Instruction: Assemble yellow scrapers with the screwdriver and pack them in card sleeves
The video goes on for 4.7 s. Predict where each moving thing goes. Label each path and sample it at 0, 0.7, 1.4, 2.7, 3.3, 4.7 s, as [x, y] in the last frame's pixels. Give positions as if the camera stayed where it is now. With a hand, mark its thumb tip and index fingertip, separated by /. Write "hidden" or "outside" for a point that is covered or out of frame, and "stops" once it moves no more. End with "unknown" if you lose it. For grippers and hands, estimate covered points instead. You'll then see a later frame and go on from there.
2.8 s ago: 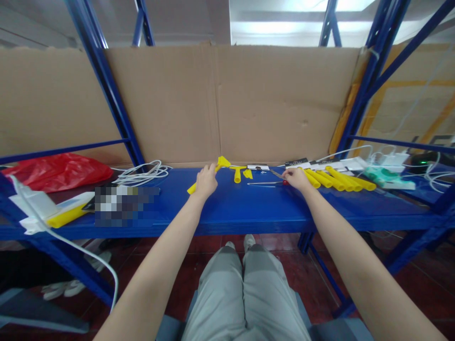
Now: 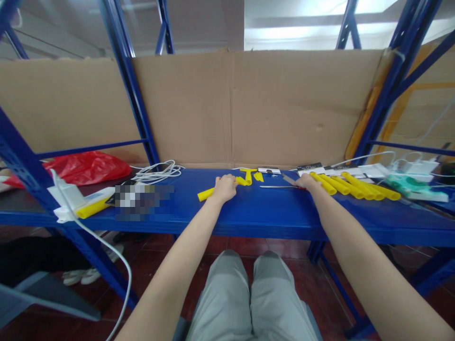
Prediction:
yellow scraper body with handle: [220, 189] [230, 191] [232, 192] stops
metal scraper blade: [290, 180] [274, 171] [259, 184] [259, 187] [260, 186] [263, 190]
left hand: [235, 183]/[235, 185] [245, 188]/[247, 189] [249, 191]/[250, 190] [250, 192]/[251, 191] [249, 190]/[257, 187] [252, 193]/[262, 187]
right hand: [286, 179]/[293, 178] [275, 172]/[279, 177] [259, 189]/[264, 191] [259, 192]/[266, 195] [258, 192]/[265, 195] [259, 183]/[262, 186]

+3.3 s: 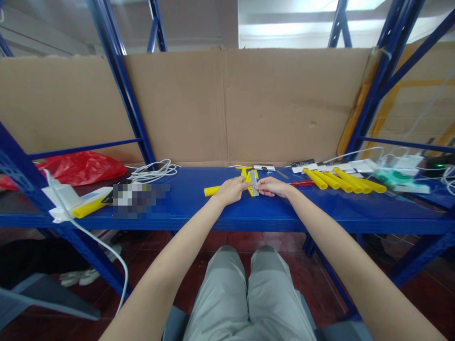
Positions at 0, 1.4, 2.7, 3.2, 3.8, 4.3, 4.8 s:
metal scraper blade: [255, 183] [257, 187] [260, 188] [246, 177] [247, 182] [251, 184] [253, 184]
left hand: [244, 187]/[252, 184] [247, 189]/[257, 184] [246, 190]/[260, 186] [239, 182]/[245, 176] [239, 185]/[245, 181] [243, 188]/[249, 183] [245, 189]/[251, 185]
right hand: [253, 189]/[259, 191] [254, 180]/[257, 183] [253, 177]/[259, 182] [265, 174]/[263, 178] [253, 181]/[250, 178] [251, 181]/[252, 182] [253, 181]/[251, 182]

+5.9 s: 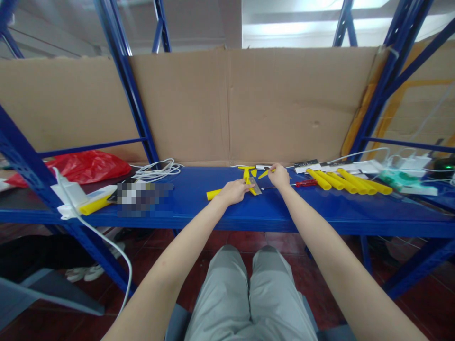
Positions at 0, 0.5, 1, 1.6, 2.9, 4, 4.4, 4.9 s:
yellow plastic clamp plate: [265, 173] [269, 167] [268, 172] [261, 176] [255, 181] [253, 184] [254, 183] [251, 179]
right hand: [271, 171]/[268, 169] [274, 163]/[280, 159] [270, 167]/[274, 162] [261, 173]/[261, 170] [257, 178]/[256, 175] [256, 178]/[257, 175] [256, 178]/[257, 179] [251, 180]/[252, 179]

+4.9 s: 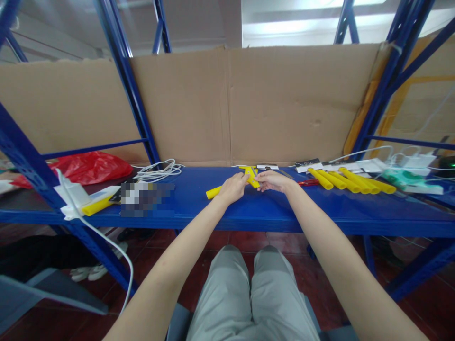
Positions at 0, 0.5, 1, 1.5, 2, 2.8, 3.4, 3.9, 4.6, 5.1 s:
yellow scraper body with handle: [230, 187] [229, 187] [229, 189] [228, 190] [226, 191] [229, 190] [227, 185] [233, 176] [239, 196] [239, 196]
metal scraper blade: [255, 178] [255, 178] [255, 180] [255, 180] [254, 180] [260, 186] [257, 176] [233, 149] hidden hidden
yellow plastic clamp plate: [252, 179] [251, 179] [251, 182] [250, 184] [249, 185] [255, 186] [252, 177] [232, 154] hidden hidden
left hand: [246, 183]/[249, 179] [245, 183]/[248, 179] [245, 186]/[253, 181] [244, 187]/[249, 179] [242, 185]/[247, 181] [246, 187]/[253, 181] [242, 182]/[250, 175] [238, 159]/[239, 158] [251, 183]/[252, 182] [251, 185]/[253, 182]
right hand: [252, 180]/[253, 179] [251, 181]/[254, 181] [249, 185]/[256, 185] [248, 187]/[255, 189] [248, 188]/[253, 187] [254, 181]/[253, 176] [271, 171]/[266, 170] [283, 180]/[278, 174] [276, 177]/[274, 171] [277, 175]/[274, 170]

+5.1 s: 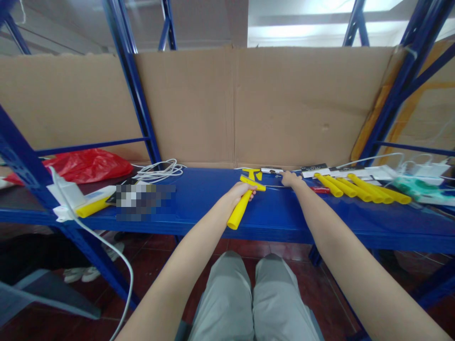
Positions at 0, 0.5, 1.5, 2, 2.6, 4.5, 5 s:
right hand: [282, 179]/[279, 174] [282, 179]/[283, 177] [259, 184]/[260, 183] [257, 185]/[260, 185] [256, 185]/[259, 185] [275, 168]/[275, 164] [303, 173]/[303, 171]

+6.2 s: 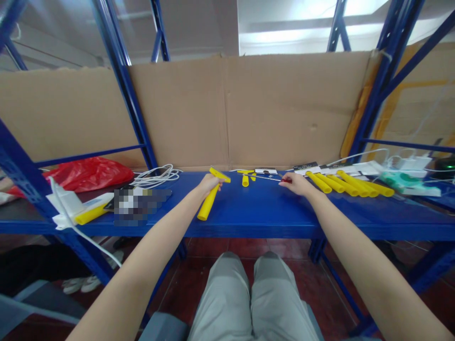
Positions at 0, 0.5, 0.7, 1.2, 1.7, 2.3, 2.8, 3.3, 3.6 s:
yellow scraper body with handle: [212, 193] [214, 194] [215, 193] [216, 193] [218, 194] [217, 197] [221, 196] stops
red-handled screwdriver: [279, 180] [266, 181] [267, 181] [267, 182] [266, 183] [263, 190] stops
left hand: [225, 182]/[223, 180] [228, 182]/[227, 181] [229, 182]/[228, 182] [230, 182]/[229, 182] [231, 183]/[231, 184] [229, 191]/[228, 191] stops
right hand: [279, 182]/[281, 183] [272, 183]/[274, 183] [272, 184]/[274, 184] [272, 184]/[274, 184] [272, 185]/[274, 186] [268, 189]/[273, 193] [269, 193]/[272, 189] [271, 192]/[271, 189] [269, 189]/[272, 189]

